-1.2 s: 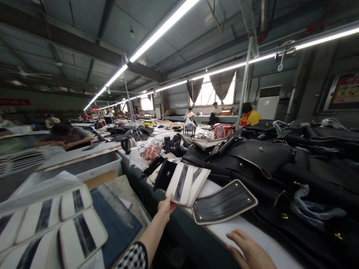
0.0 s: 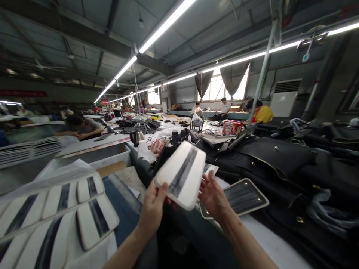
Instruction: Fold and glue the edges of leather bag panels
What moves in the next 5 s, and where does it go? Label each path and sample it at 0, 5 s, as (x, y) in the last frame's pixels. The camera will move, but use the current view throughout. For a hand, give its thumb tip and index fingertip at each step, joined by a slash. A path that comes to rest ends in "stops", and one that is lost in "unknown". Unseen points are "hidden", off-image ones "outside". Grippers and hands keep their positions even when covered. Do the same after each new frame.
white panel with dark stripe: (182, 174) outside
right hand: (207, 172)/(197, 177) outside

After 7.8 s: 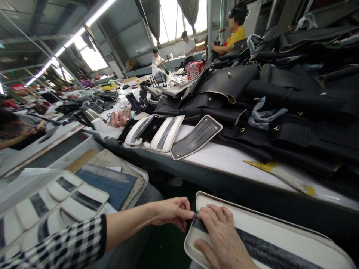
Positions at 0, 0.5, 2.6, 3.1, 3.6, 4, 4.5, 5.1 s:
white panel with dark stripe: (261, 245) (259, 246) (254, 231) (251, 234) (251, 234) (245, 231) (249, 236) (248, 233)
black leather bag body: (194, 220) (191, 227) outside outside outside outside outside outside
left hand: (195, 216)/(189, 211) (201, 219)/(190, 211) outside outside outside outside outside outside

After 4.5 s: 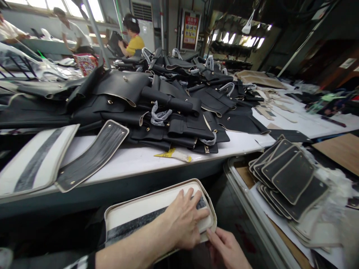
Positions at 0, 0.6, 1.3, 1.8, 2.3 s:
black leather bag body: (194, 253) (209, 241) (211, 234) (212, 233) (205, 243)
left hand: (202, 231)/(206, 217) (202, 231)/(207, 216) (203, 232)/(208, 208) (202, 232)/(206, 209) (201, 234)/(203, 202)
right hand: (210, 229)/(211, 246) (213, 209)/(216, 224) (212, 197)/(206, 200) (208, 197)/(205, 203) (207, 201)/(201, 207)

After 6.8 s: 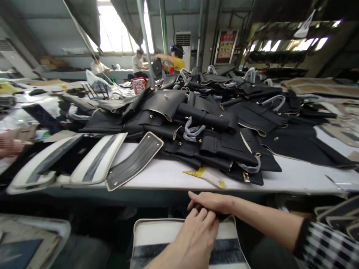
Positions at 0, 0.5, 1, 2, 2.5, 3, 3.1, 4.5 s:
white panel with dark stripe: (174, 247) (183, 258) (171, 262) (151, 267) (160, 267) (179, 259) (179, 257) (188, 259)
black leather bag body: (182, 214) (182, 221) (171, 224) outside outside (161, 227) (166, 225) (179, 222)
left hand: (216, 249)/(218, 222) (168, 228)/(173, 223) (162, 229)/(165, 225) (138, 234)/(144, 230) (142, 223)/(143, 226) (149, 232)/(151, 229) (148, 232)/(149, 231) (163, 226)/(164, 221)
right hand: (187, 192)/(189, 213) (186, 201)/(188, 214) (179, 212)/(183, 222) (152, 224)/(149, 223) (138, 230)/(142, 234) (179, 228)/(173, 221) (195, 224)/(189, 220) (202, 223)/(195, 216)

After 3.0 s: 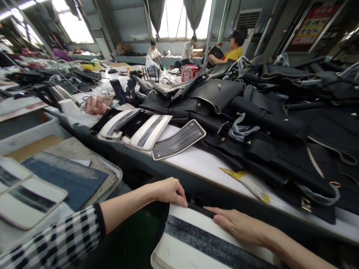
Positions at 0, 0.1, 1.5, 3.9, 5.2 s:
white panel with dark stripe: (210, 243) (210, 241) (218, 248) (208, 247) (215, 251)
black leather bag body: (196, 208) (201, 208) (212, 212) (169, 226) outside
left hand: (186, 207)/(186, 204) (185, 206)/(184, 206) (199, 208)/(197, 204) outside outside
right hand: (215, 217)/(205, 208) (232, 223)/(221, 215) (240, 225)/(229, 215) outside outside

